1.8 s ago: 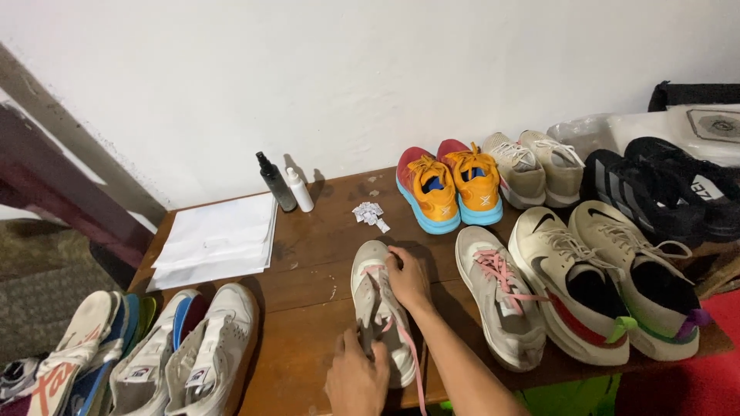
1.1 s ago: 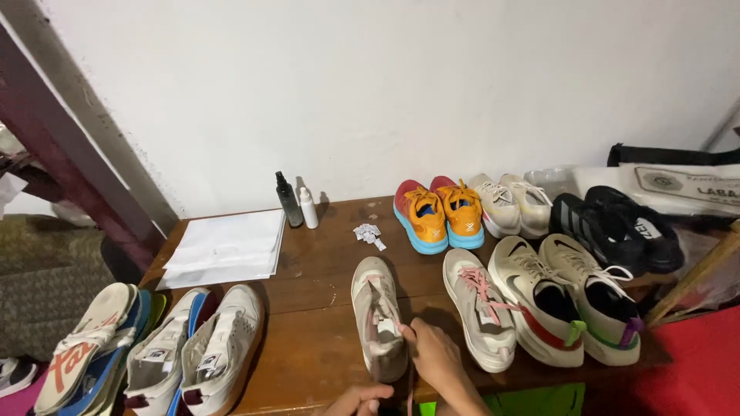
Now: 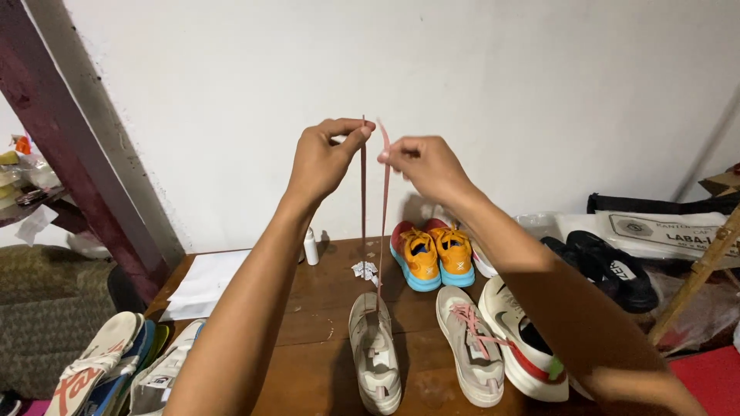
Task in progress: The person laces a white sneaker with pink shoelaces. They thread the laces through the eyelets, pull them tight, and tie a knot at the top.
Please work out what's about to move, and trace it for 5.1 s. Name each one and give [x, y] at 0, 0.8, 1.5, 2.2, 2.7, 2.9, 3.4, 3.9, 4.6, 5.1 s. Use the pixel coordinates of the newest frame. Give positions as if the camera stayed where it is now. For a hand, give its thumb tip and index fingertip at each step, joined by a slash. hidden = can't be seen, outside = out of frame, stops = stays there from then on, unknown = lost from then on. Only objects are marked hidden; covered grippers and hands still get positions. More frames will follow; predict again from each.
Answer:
pink shoelace: [375, 214] [369, 211] [374, 209] [360, 209] [360, 208] [359, 211] [364, 219] [374, 235] [388, 352] [381, 373]
left hand: [368, 130]/[370, 124] [368, 107]/[368, 112] [378, 111]/[357, 95] [353, 113]/[338, 95] [352, 118]/[338, 101] [351, 124]/[341, 102] [362, 130]/[344, 96] [377, 159]/[367, 129] outside [341, 380]/[345, 379]
right hand: [386, 154]/[384, 160] [369, 116]/[368, 121] [376, 108]/[374, 111] [354, 111]/[351, 114] [348, 111]/[348, 116] [348, 110]/[345, 118] [355, 119]/[346, 120] [372, 149]/[365, 154] [514, 350]/[501, 349] unknown

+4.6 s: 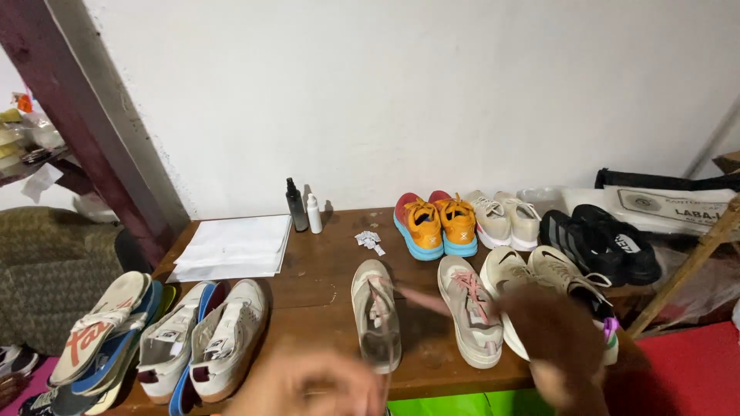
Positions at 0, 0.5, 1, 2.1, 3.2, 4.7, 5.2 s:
white sneaker: [376, 313] [376, 313] [378, 314] [380, 318] [386, 306] [396, 309] [393, 301]
pink shoelace: [393, 300] [384, 331] [390, 335] [378, 338] [389, 326] [449, 322] [457, 285]
left hand: [365, 404]/[371, 403] [345, 336]/[349, 335] [373, 314]/[357, 299] [347, 349]/[349, 327] [391, 358]/[394, 342] [383, 326]/[399, 306] [377, 314]/[398, 309]

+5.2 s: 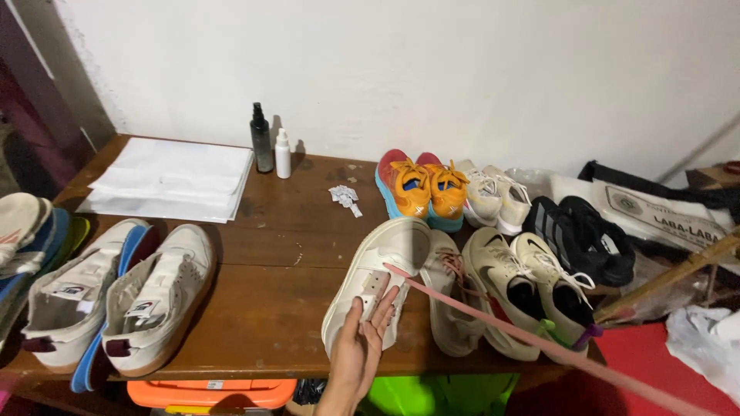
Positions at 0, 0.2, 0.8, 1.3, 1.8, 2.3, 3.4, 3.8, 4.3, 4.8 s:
white sneaker: [376, 283] [364, 270] [377, 290] [403, 315] [405, 319] [388, 313] [397, 322] [380, 315] [345, 317] [350, 322]
pink shoelace: [465, 287] [477, 271] [523, 206] [401, 253] [353, 193] [352, 317] [412, 263] [504, 254] [483, 295] [392, 384]
left hand: [356, 299]/[380, 294] [344, 290]/[368, 270] [359, 306]/[383, 290] [395, 319]/[414, 338] [389, 329]/[433, 323] [356, 316]/[397, 303] [372, 325]/[413, 331] [376, 315]/[348, 357] [351, 311]/[374, 329] [355, 323]/[365, 329]

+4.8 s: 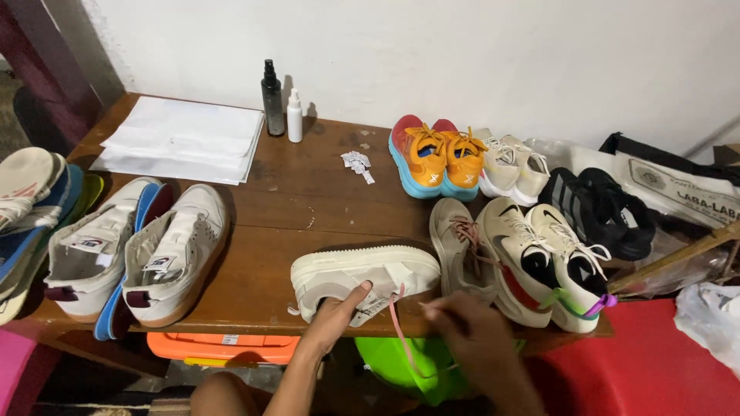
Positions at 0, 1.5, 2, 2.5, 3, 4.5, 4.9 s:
white sneaker: [363, 283] [361, 281] [360, 276] [354, 253] [354, 263] [350, 270] [355, 267]
pink shoelace: [405, 341] [388, 309] [396, 322] [395, 306] stops
left hand: [368, 283]/[377, 291] [366, 313]/[357, 301] [376, 294]/[374, 284] [381, 263]/[376, 252] [386, 290]/[368, 274] [375, 300]/[368, 282] [388, 287]/[382, 266]
right hand: [432, 314]/[430, 313] [392, 302]/[393, 295] [400, 277]/[402, 283] [393, 246]/[397, 255] [401, 263]/[403, 269] [399, 271]/[406, 279] [400, 274]/[406, 281]

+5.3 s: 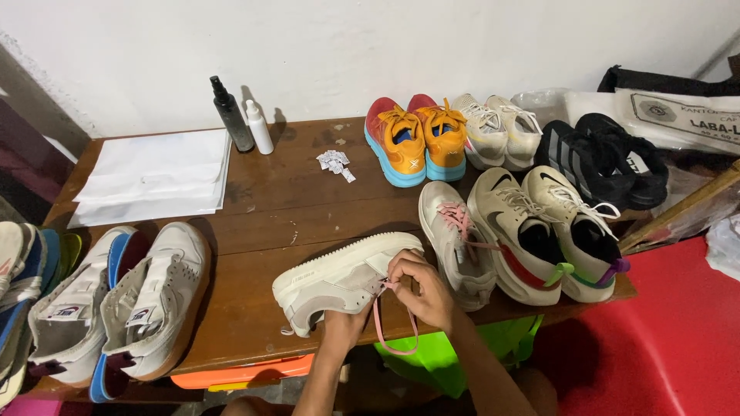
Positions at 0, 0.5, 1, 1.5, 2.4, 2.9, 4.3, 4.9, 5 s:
right hand: [391, 284]/[397, 288] [379, 282]/[383, 280] [383, 277]/[380, 287] [380, 278]/[375, 286] [388, 306]/[393, 299] [386, 304]/[388, 317] [388, 339]/[401, 346] [377, 313]/[381, 308] [380, 310]/[378, 313]

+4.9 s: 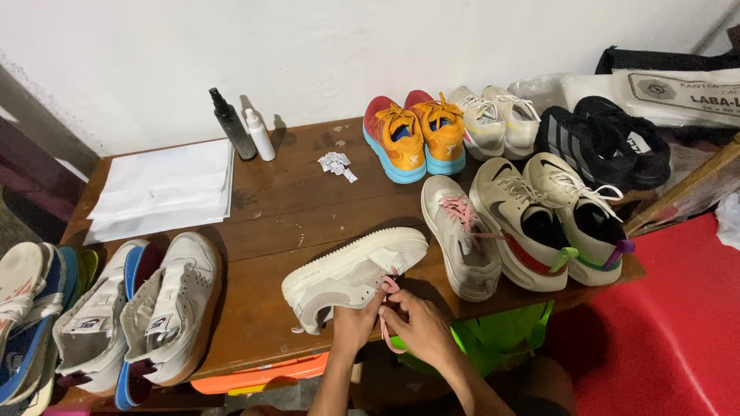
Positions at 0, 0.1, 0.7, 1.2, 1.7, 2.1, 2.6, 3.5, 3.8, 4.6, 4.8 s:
left hand: [384, 287]/[385, 273] [385, 287]/[383, 274] [384, 288]/[383, 279] [379, 285]/[381, 274] [378, 283]/[380, 274] [379, 285]/[380, 273] [379, 284]/[382, 277] [377, 282]/[375, 271] [369, 281]/[362, 268] [373, 280]/[367, 270] [373, 278]/[369, 268]
right hand: [385, 310]/[388, 304] [387, 306]/[385, 310] [387, 305]/[389, 301] [392, 310]/[394, 322] [394, 313]/[393, 314] [392, 312]/[397, 330] [387, 330]/[386, 342] [417, 311]/[415, 317] [420, 276]/[418, 258] [388, 291]/[384, 290] [385, 290]/[380, 289]

